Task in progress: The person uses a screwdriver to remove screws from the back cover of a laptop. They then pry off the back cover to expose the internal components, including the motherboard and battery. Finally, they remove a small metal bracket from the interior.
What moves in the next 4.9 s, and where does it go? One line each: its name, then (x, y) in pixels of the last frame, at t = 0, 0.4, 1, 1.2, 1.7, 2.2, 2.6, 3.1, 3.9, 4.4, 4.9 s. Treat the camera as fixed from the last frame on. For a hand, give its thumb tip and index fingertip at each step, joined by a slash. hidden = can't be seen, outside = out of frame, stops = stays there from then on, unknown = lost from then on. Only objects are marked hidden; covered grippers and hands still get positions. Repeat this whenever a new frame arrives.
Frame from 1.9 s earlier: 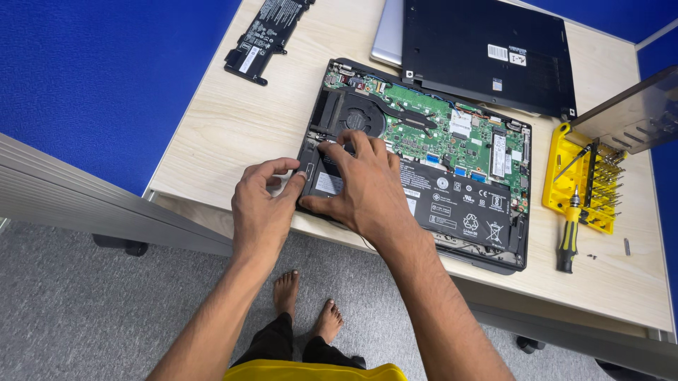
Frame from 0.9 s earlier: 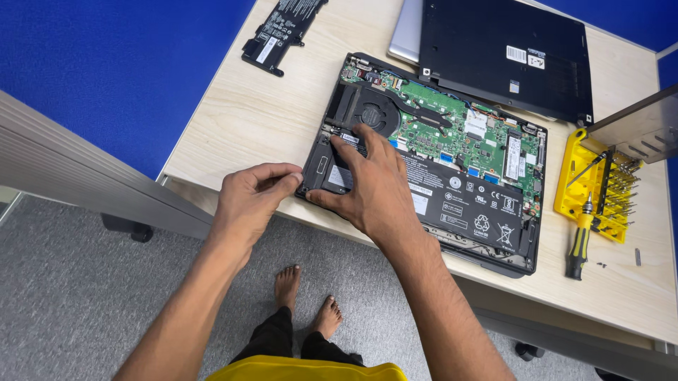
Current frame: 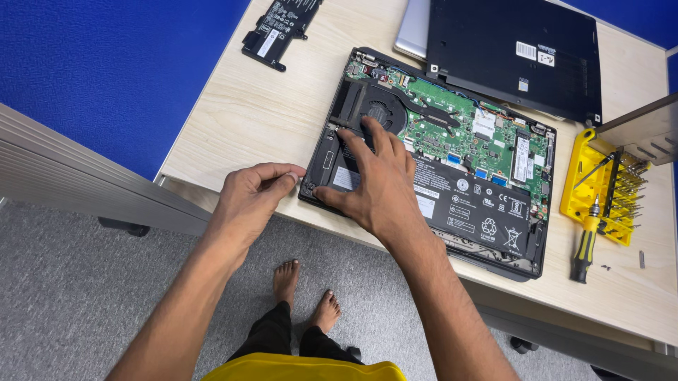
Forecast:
left hand: (294, 182)/(302, 178) (293, 181)/(303, 175) (314, 153)/(320, 139) (319, 156)/(321, 145) (322, 141)/(327, 136) (325, 146)/(322, 144) (324, 145)/(320, 142) (413, 102)/(417, 96) (537, 181)/(537, 175) stops
right hand: (316, 201)/(342, 135) (312, 199)/(338, 136) (316, 191)/(339, 135) (319, 192)/(339, 140) (326, 172)/(346, 126) (329, 173)/(342, 140) (331, 171)/(343, 139) (464, 149)/(457, 138) (568, 196)/(567, 198) stops

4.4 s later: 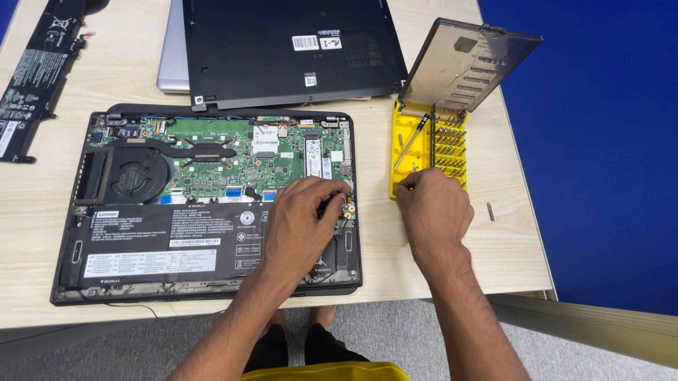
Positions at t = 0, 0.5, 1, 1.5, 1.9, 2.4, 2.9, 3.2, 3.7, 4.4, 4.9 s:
yellow and black screwdriver: (416, 171) (416, 171) (419, 200) (442, 198) (407, 197) (381, 204) (373, 219) (393, 236) stops
left hand: (340, 199)/(344, 192) (340, 199)/(344, 192) (376, 191)/(380, 184) (419, 165)/(419, 161) (359, 178)/(358, 166) (81, 235)/(74, 218) (89, 257)/(84, 243) (84, 254)/(84, 247) (111, 261)/(101, 241) (97, 241)/(97, 246) (91, 231)/(90, 221)
right hand: (398, 191)/(407, 187) (396, 188)/(402, 189) (409, 209)/(431, 201) (436, 204)/(443, 199) (398, 204)/(412, 189) (377, 212)/(392, 197) (355, 218)/(374, 200) (322, 230)/(339, 207) (289, 227)/(304, 203) (298, 237)/(314, 214) (356, 232)/(385, 218)

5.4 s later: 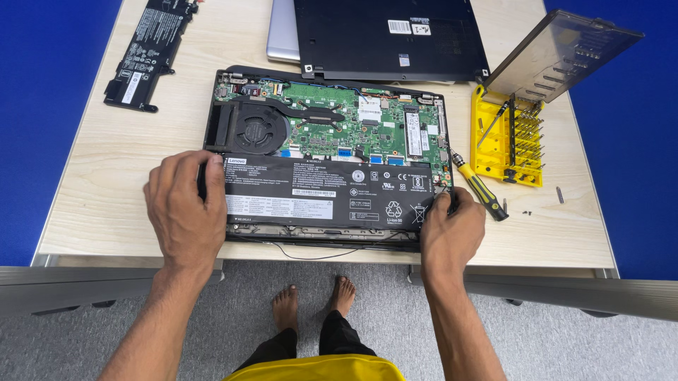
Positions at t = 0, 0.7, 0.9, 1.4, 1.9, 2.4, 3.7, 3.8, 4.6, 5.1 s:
open laptop with exposed motherboard: (326, 157) (309, 152) (301, 151) (314, 156) (311, 159) (309, 160) (312, 156) (310, 152) (311, 167) (308, 171)
small black speaker module with wire: hidden hidden hidden hidden hidden hidden (137, 251) (143, 279) hidden hidden
left hand: (215, 163)/(210, 161) (158, 144)/(176, 156) (146, 149)/(163, 160) (179, 162)/(185, 164) (192, 167)/(185, 173) (204, 169)/(194, 165) (148, 191)/(124, 179) (156, 221)/(137, 206) (172, 215)/(179, 221) (142, 189)/(163, 233)
right hand: (445, 193)/(454, 192) (428, 184)/(437, 179) (422, 173)/(435, 166) (436, 180)/(431, 180) (436, 182)/(428, 182) (434, 183)/(427, 183) (434, 188)/(436, 179) (433, 188)/(436, 179) (442, 193)/(442, 200) (469, 183)/(445, 189)

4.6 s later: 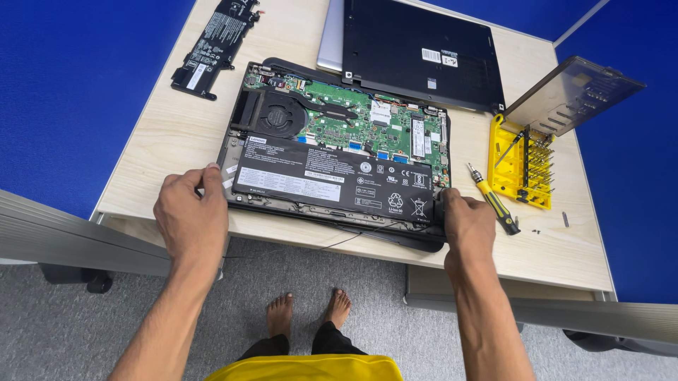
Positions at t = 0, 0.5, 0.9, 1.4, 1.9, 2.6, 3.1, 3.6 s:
open laptop with exposed motherboard: (339, 148) (337, 149) (346, 121) (360, 93) (362, 75) (359, 102) (352, 111) (346, 110)
left hand: (214, 169)/(214, 179) (192, 142)/(202, 184) (179, 97)/(188, 140) (189, 34)/(177, 86) (188, 12)/(188, 70) (216, 95)/(223, 120) (216, 97)/(221, 127) (217, 101)/(212, 111)
right hand: (449, 190)/(446, 201) (473, 184)/(450, 190) (503, 164)/(481, 170) (521, 145)/(503, 146) (532, 133)/(509, 138) (481, 153)/(456, 168) (465, 158)/(450, 180) (455, 158)/(449, 173)

